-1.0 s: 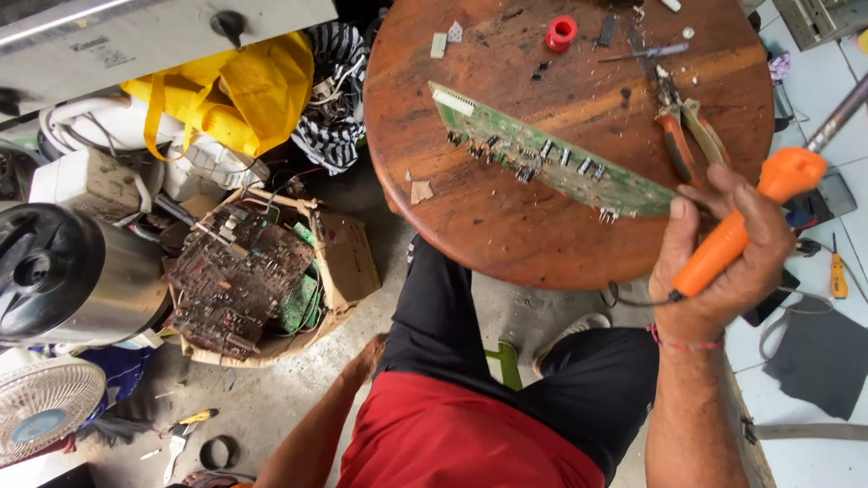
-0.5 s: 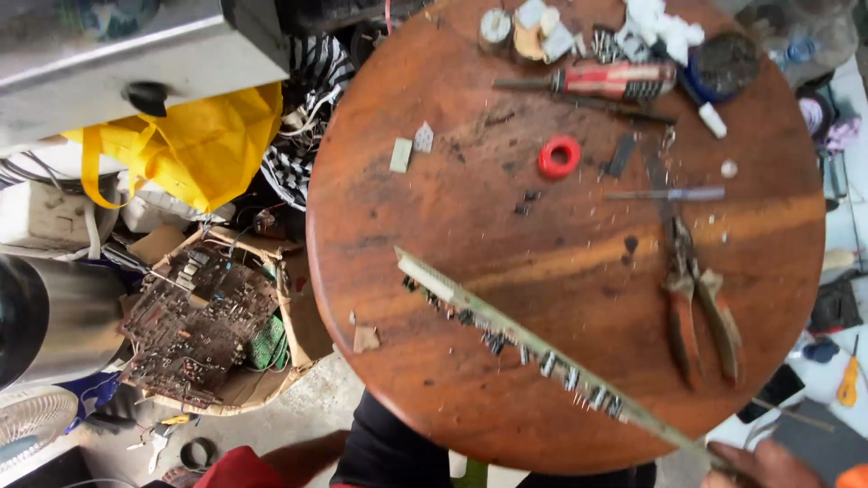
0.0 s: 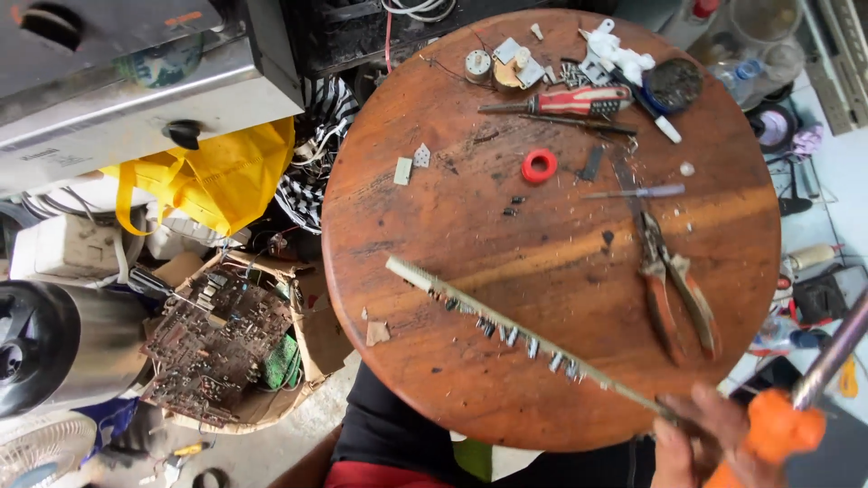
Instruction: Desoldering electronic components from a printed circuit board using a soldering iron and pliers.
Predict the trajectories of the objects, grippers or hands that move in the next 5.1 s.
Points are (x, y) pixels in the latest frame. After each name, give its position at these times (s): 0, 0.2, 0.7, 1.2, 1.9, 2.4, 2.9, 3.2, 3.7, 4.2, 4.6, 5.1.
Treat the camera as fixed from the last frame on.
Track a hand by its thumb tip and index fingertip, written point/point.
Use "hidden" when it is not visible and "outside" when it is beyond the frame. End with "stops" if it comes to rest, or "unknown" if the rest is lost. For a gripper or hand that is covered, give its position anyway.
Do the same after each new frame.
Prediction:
green printed circuit board: (529, 339) (567, 187) (571, 158) (563, 163) (537, 205) (541, 192) (527, 166) (509, 163) stops
orange-handled soldering iron: (783, 427) (839, 226) (788, 168) (755, 207) (690, 278) (648, 272) (598, 288) (589, 262) (550, 252) (526, 250) (517, 244) (541, 248)
left hand: (466, 168)/(465, 181) (412, 275)/(413, 279) (516, 189)/(494, 135) (538, 171)/(506, 123) (514, 236)/(514, 245) (511, 246)/(501, 259) (476, 197)/(478, 197) (453, 188)/(457, 183) (440, 188)/(446, 190) (450, 184)/(454, 179) (444, 182)/(452, 182) (450, 183)/(459, 187)
right hand: (670, 413)/(719, 381) (720, 261)/(765, 245) (695, 201)/(743, 186) (662, 232)/(712, 226) (625, 291)/(657, 297) (600, 284)/(616, 284) (596, 323)/(601, 304) (585, 295)/(604, 278) (546, 281)/(567, 259) (528, 275)/(541, 251) (523, 269)/(534, 246) (550, 270)/(559, 251)

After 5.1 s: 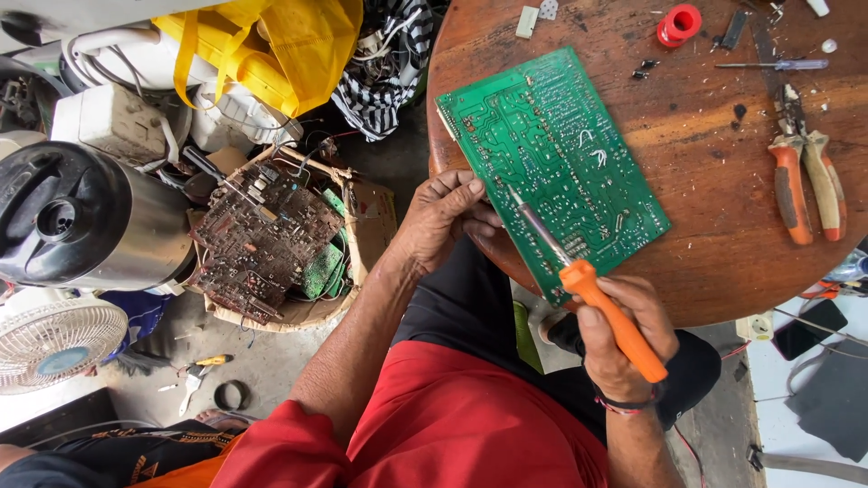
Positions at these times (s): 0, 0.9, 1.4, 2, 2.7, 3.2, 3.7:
green printed circuit board: (553, 169) (556, 172) (560, 164) (562, 155) (559, 169) (565, 175) (581, 169)
orange-handled soldering iron: (579, 277) (572, 276) (555, 277) (555, 282) (571, 284) (679, 272) (740, 249)
left hand: (480, 182)/(489, 185) (488, 179)/(489, 185) (465, 200)/(478, 188) (491, 193)/(487, 195) (490, 192)/(486, 194) (515, 185)/(522, 179) (548, 171)/(545, 159)
right hand: (587, 305)/(601, 283) (577, 305)/(594, 281) (556, 305)/(572, 283) (557, 311)/(571, 289) (559, 319)/(574, 296) (620, 293)/(651, 292) (668, 274)/(717, 267)

